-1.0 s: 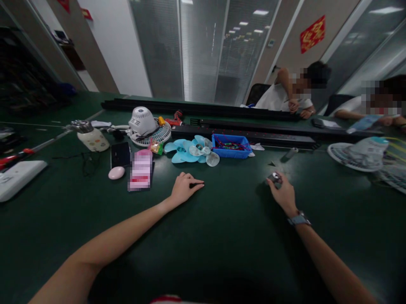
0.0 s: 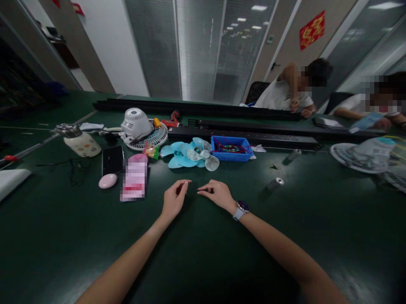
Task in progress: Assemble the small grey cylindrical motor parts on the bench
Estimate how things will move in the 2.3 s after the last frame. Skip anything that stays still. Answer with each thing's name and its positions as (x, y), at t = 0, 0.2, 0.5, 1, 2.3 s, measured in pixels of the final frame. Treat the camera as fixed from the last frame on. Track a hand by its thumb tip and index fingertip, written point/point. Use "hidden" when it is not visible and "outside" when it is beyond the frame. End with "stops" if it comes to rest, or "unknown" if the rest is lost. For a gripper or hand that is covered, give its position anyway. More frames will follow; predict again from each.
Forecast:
right hand: (199, 193)/(199, 189) (199, 193)/(198, 190) (238, 179)/(237, 176) (279, 179)/(278, 177) (280, 179)/(279, 179)

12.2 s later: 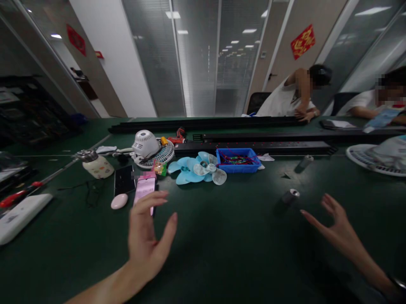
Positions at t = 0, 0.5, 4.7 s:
left hand: (180, 216)/(174, 203) (205, 222)/(210, 214) (185, 211)/(189, 210)
right hand: (306, 210)/(327, 192) (287, 200)/(292, 193) (225, 235)/(222, 201)

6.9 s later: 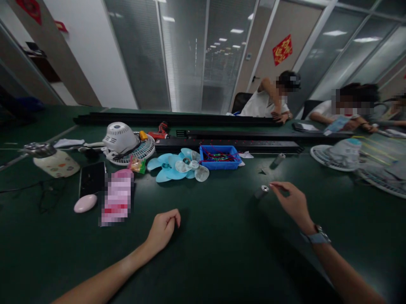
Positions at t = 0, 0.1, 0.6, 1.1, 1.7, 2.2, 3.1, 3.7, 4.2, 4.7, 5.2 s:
small grey cylindrical motor housing: (262, 192) (262, 192) (262, 192) (223, 208) (212, 211) (202, 214) (274, 199) stops
tiny dark motor insert: hidden hidden hidden hidden hidden (193, 209) (190, 215) (187, 217) hidden hidden hidden
left hand: (174, 220)/(178, 229) (174, 220)/(178, 229) (174, 222)/(179, 230) (175, 222)/(181, 228) (206, 211)/(209, 209) (192, 210)/(193, 207) (185, 205)/(188, 204) (184, 204)/(187, 203) (181, 208)/(184, 206) (180, 218)/(181, 214) (179, 217)/(182, 214)
right hand: (273, 186)/(271, 184) (270, 189)/(268, 187) (262, 194)/(264, 184) (219, 215)/(218, 203) (201, 221)/(199, 212) (197, 225)/(196, 209) (268, 201)/(283, 185) (187, 220)/(188, 214) (261, 208)/(257, 202) (273, 220)/(267, 212) (270, 216)/(269, 207)

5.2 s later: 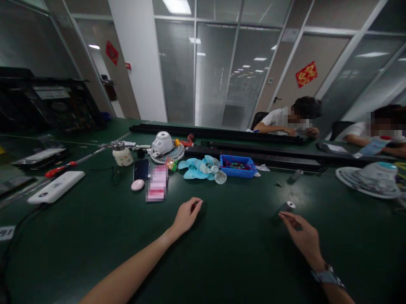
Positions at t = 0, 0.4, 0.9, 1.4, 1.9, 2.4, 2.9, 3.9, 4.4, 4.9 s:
small grey cylindrical motor housing: (287, 208) (287, 208) (287, 208) (287, 208) (287, 208) (289, 208) (283, 205) (223, 209) (222, 209) (255, 207)
left hand: (202, 204)/(204, 205) (204, 207)/(206, 206) (206, 208)/(206, 206) (207, 207)/(207, 205) (207, 207)/(207, 204) (208, 208)/(207, 205) (209, 207)/(208, 203) (223, 207)/(224, 206) (211, 208)/(212, 207) (213, 209)/(213, 207)
right hand: (282, 220)/(282, 214) (281, 220)/(281, 215) (299, 210)/(299, 206) (295, 205)/(292, 202) (291, 206)/(289, 200) (283, 208)/(288, 200) (273, 206)/(278, 200) (217, 215)/(217, 206) (217, 215)/(217, 205) (251, 209)/(252, 202)

